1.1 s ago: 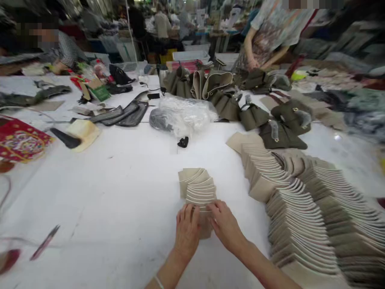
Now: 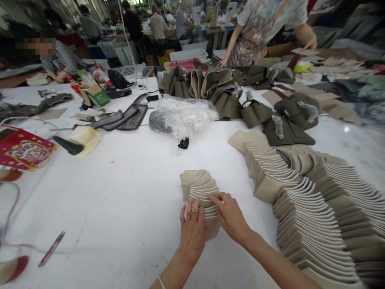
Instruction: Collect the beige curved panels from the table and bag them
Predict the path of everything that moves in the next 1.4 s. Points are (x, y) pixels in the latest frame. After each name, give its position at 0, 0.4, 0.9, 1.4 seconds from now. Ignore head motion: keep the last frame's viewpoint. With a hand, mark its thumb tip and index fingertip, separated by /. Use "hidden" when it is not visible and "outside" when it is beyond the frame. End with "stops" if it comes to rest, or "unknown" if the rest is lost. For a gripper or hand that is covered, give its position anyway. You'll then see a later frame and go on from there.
right hand: (219, 206)/(208, 198) (222, 202)/(208, 190) (218, 192)/(205, 184) (207, 195)/(204, 190)

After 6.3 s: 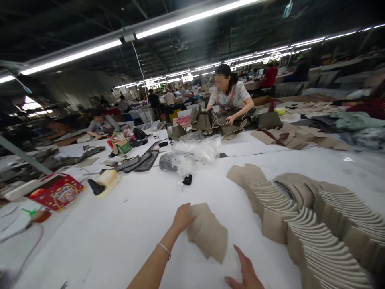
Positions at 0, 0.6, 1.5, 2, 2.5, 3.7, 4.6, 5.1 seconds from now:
stack of beige curved panels: (208, 231) (201, 230) (234, 262) outside outside outside outside outside
left hand: (194, 214)/(191, 205) (200, 212)/(196, 216) (223, 270)/(226, 257) outside outside outside outside outside
right hand: (230, 276)/(233, 248) (205, 238)/(222, 231) unknown

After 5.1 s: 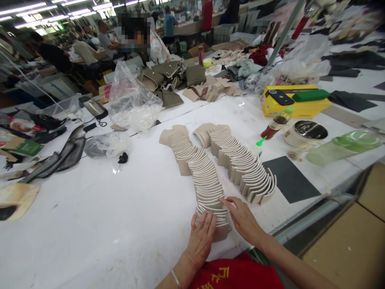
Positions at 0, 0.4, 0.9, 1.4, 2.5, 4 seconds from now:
left hand: (211, 228)/(216, 216) (209, 227)/(216, 213) (209, 223)/(214, 209) stops
right hand: (234, 211)/(220, 199) (234, 213)/(220, 202) (230, 205)/(216, 195) (233, 204)/(215, 193) (226, 199)/(217, 202) (211, 189)/(205, 175)

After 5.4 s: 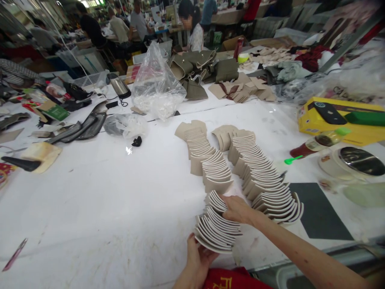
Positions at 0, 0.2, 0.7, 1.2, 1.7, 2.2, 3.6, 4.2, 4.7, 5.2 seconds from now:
stack of beige curved panels: (218, 225) (217, 233) (226, 259) outside outside outside outside hidden hidden hidden
left hand: (200, 229)/(204, 230) (199, 219)/(216, 219) (210, 232)/(224, 236) outside outside outside outside unknown
right hand: (218, 213)/(219, 205) (218, 218)/(217, 208) (247, 254)/(236, 232) outside outside outside outside unknown

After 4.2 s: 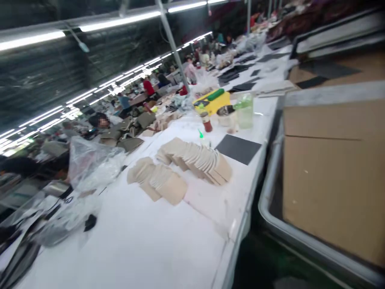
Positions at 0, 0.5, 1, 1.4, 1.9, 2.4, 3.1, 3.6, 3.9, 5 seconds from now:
stack of beige curved panels: (168, 185) (168, 185) (166, 180) (168, 181) (167, 181) (168, 182) (170, 182) (171, 183) (173, 183) (177, 181)

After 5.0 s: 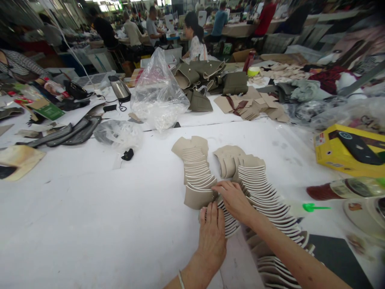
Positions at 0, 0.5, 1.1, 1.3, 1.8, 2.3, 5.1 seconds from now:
stack of beige curved panels: (223, 217) (222, 222) (220, 220) (221, 220) (219, 218) (222, 228) outside
left hand: (221, 233)/(221, 209) (221, 237)/(224, 213) (226, 237)/(225, 215) (227, 237)/(224, 215) (223, 236)/(224, 211) (208, 245)/(221, 220) unknown
right hand: (226, 195)/(213, 191) (211, 197)/(210, 197) (212, 193)/(206, 189) (210, 192)/(200, 180) (214, 200)/(204, 190) (215, 214)/(215, 207) outside

